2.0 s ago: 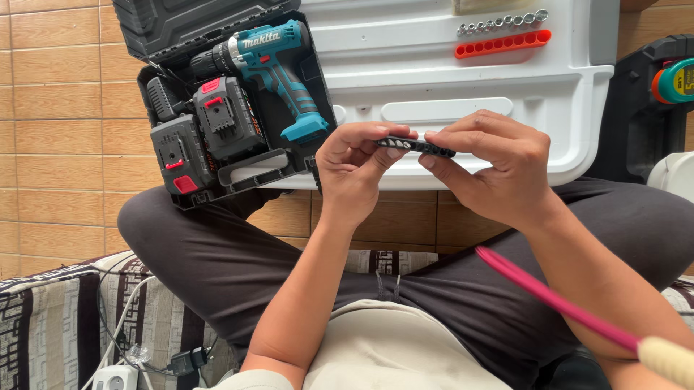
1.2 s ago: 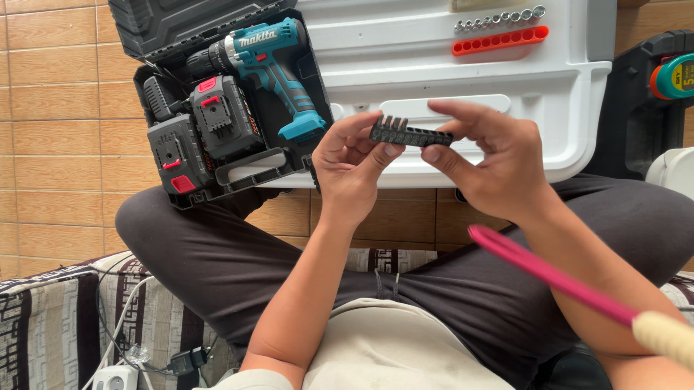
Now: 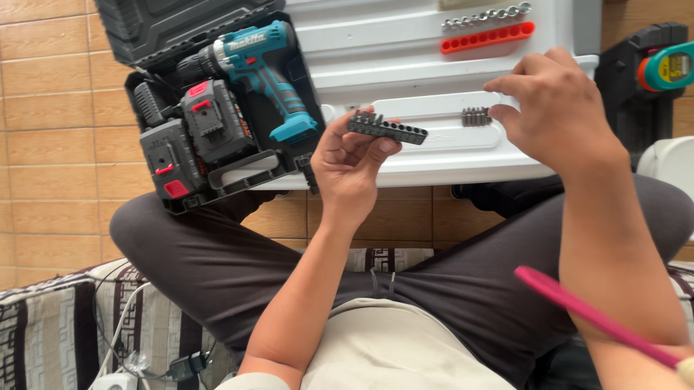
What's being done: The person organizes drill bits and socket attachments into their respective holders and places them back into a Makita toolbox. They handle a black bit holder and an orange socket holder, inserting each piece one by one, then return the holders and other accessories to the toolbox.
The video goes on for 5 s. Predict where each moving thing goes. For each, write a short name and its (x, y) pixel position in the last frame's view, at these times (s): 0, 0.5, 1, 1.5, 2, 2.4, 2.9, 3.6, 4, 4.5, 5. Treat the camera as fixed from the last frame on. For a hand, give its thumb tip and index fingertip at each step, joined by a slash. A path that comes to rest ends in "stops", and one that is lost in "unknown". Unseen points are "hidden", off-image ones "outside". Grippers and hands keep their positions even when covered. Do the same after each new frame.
black bit holder: (387, 130) (393, 133) (392, 132) (395, 149) (400, 149) (397, 148) (397, 147) (411, 161) (413, 165) (417, 155) (412, 157)
metal screwdriver bit: (489, 116) (468, 116) (447, 117) (481, 112) (488, 129) (501, 121) (500, 87) (421, 150) (422, 154) (432, 147) (427, 151)
left hand: (390, 141)/(372, 112) (394, 144)/(377, 112) (394, 144)/(377, 114) (395, 154)/(384, 127) (400, 156)/(389, 130) (398, 156)/(386, 129) (396, 156)/(383, 131) (406, 170)/(404, 153) (407, 166)/(396, 137) (409, 162)/(403, 125) (401, 155)/(395, 124)
right hand: (491, 110)/(489, 84) (465, 125)/(462, 109) (455, 119)/(451, 113) (470, 115)/(510, 64) (477, 129)/(537, 71) (489, 131)/(509, 100) (516, 81)/(495, 79) (428, 144)/(426, 140) (425, 151)/(425, 146) (438, 145)/(431, 138) (434, 149)/(428, 144)

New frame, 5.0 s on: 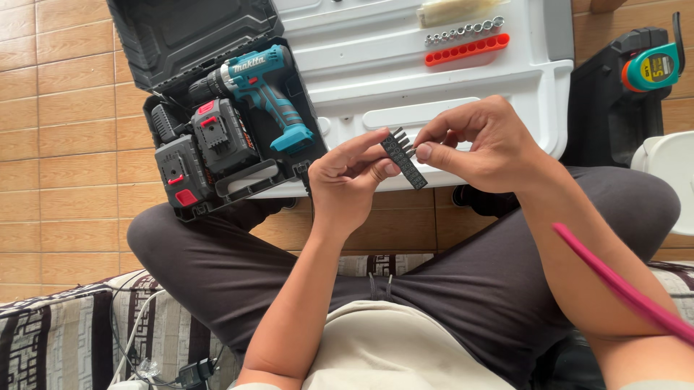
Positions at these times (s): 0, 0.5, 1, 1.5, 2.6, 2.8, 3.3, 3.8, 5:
black bit holder: (403, 161) (405, 169) (394, 148) (392, 156) (415, 167) (417, 169) (419, 173) (420, 174) (408, 171)
metal screwdriver bit: hidden hidden hidden (474, 120) (466, 150) (466, 155) (460, 158) (460, 156) (450, 141)
left hand: (393, 160)/(385, 131) (392, 159)/(392, 141) (384, 155)/(365, 124) (382, 161)/(366, 130) (400, 172)/(382, 143) (402, 175)/(382, 148) (404, 178)/(386, 150) (403, 180)/(386, 153) (410, 184)/(406, 161)
right hand: (422, 153)/(417, 148) (418, 162)/(410, 157) (468, 123)/(469, 107) (454, 131)/(456, 123) (457, 146)/(505, 107) (457, 149)/(505, 110) (452, 155)/(494, 124) (455, 154)/(496, 125) (459, 139)/(465, 124)

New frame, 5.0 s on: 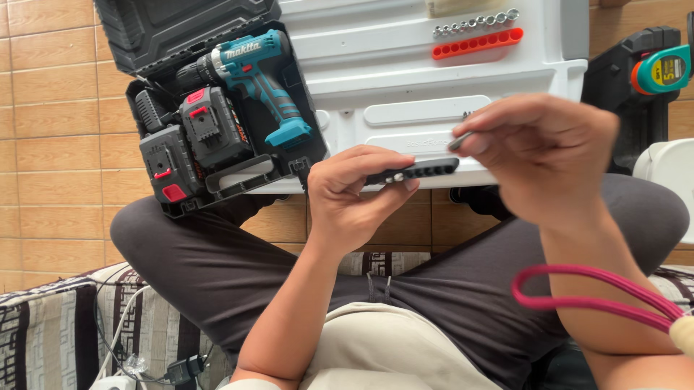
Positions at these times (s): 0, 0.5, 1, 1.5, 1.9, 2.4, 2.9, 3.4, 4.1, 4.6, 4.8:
metal screwdriver bit: (459, 142) (445, 158) (444, 154) (434, 167) (434, 157) (433, 154) (435, 158) (434, 157) (422, 164) (431, 160) (429, 161)
left hand: (413, 185)/(411, 160) (413, 181)/(418, 156) (423, 184)/(420, 158) (425, 182)/(422, 156) (421, 182)/(406, 140) (420, 179)/(407, 136) (423, 183)/(410, 134) (424, 181)/(409, 133) (408, 173)/(400, 141) (419, 172)/(404, 131) (420, 168)/(403, 135)
right hand: (469, 140)/(475, 124) (450, 155)/(456, 142) (452, 148)/(458, 140) (438, 161)/(447, 154) (437, 152)/(444, 139) (443, 156)/(441, 138) (449, 156)/(446, 140) (446, 153)/(448, 138) (437, 166)/(436, 150) (444, 163)/(442, 151) (439, 161)/(435, 152)

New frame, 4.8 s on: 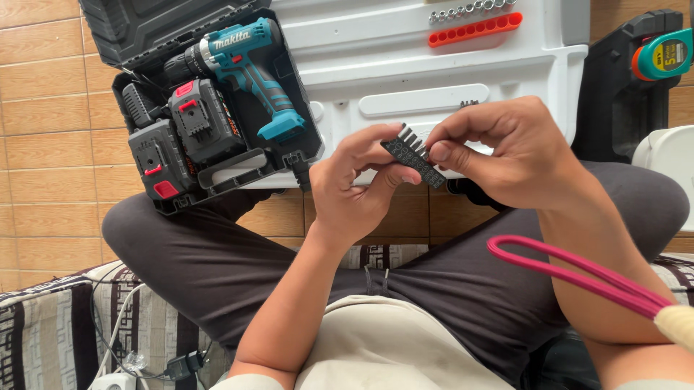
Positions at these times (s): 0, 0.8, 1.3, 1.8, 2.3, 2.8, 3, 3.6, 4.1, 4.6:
black bit holder: (413, 161) (412, 162) (400, 159) (400, 160) (402, 159) (402, 157) (401, 157) (393, 146) (395, 149) (396, 152)
metal screwdriver bit: hidden (480, 107) (480, 107) (480, 107) (480, 107) (479, 103) (480, 105) (446, 107) (452, 139) (448, 139)
left hand: (415, 160)/(397, 126) (402, 159)/(371, 146) (387, 157)/(348, 153) (388, 161)/(349, 154) (394, 163)/(355, 152) (396, 161)/(356, 149) (395, 161)/(357, 148) (389, 151)/(353, 131) stops
right hand: (434, 152)/(430, 143) (498, 84)/(505, 70) (492, 106)/(496, 89) (496, 111)/(492, 96) (474, 118)/(476, 96) (465, 119)/(468, 103) (468, 117)/(470, 103) (445, 108)/(457, 77) (461, 131)/(493, 80) (454, 133)/(483, 86)

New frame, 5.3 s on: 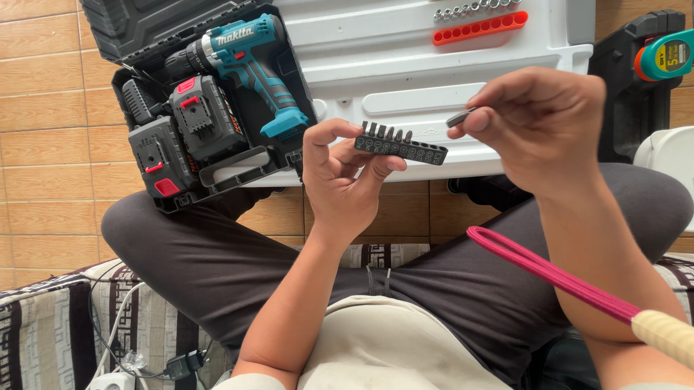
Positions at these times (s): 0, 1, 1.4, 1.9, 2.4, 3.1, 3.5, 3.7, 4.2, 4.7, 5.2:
black bit holder: (400, 149) (403, 150) (404, 152) (407, 152) (405, 156) (405, 145) (401, 143) (395, 137) (391, 133) (389, 135) (391, 146)
metal screwdriver bit: (459, 118) (428, 140) (427, 142) (427, 147) (426, 152) hidden hidden hidden hidden hidden hidden
left hand: (392, 152)/(356, 131) (399, 156)/(373, 126) (401, 154)/(376, 121) (409, 164)/(389, 106) (405, 160)/(391, 115) (404, 154)/(367, 131) (399, 152)/(360, 133) (394, 146)/(363, 117) (393, 141)/(375, 117) (392, 143)/(374, 98) (399, 158)/(370, 106)
right hand: (472, 116)/(474, 106) (439, 133)/(441, 126) (438, 136)/(438, 130) (435, 138)/(434, 130) (436, 149)/(434, 141) (434, 160)/(432, 133) (448, 154)/(444, 126) (500, 97)/(496, 79) (471, 115)/(472, 95) (452, 97)/(453, 89) (486, 110)/(539, 62)

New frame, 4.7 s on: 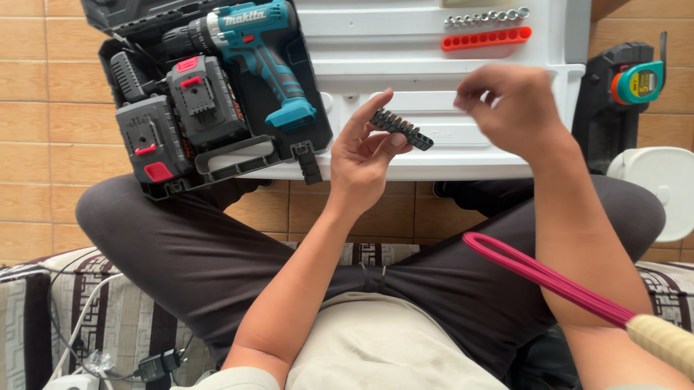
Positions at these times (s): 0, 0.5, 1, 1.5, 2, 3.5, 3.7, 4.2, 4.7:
black bit holder: (401, 130) (408, 138) (421, 151) (414, 146) (413, 152) (418, 153) (418, 154) (410, 120) (410, 119)
metal screwdriver bit: (497, 109) (509, 107) (515, 127) (445, 140) (435, 147) (444, 156) (441, 157) hidden hidden
left hand: (404, 138)/(389, 93) (413, 151)/(391, 97) (421, 162)/(395, 106) (427, 159)/(399, 102) (416, 157)/(403, 113) (429, 163)/(416, 104) (427, 163)/(418, 107) (381, 110)/(386, 83) (378, 116)/(388, 86)
right hand: (460, 99)/(462, 91) (507, 106)/(564, 63) (508, 133)/(530, 105) (455, 135)/(453, 120) (447, 144)/(449, 132) (449, 150)/(443, 150) (443, 157)/(438, 159) (439, 135)/(432, 116) (443, 131)/(433, 116)

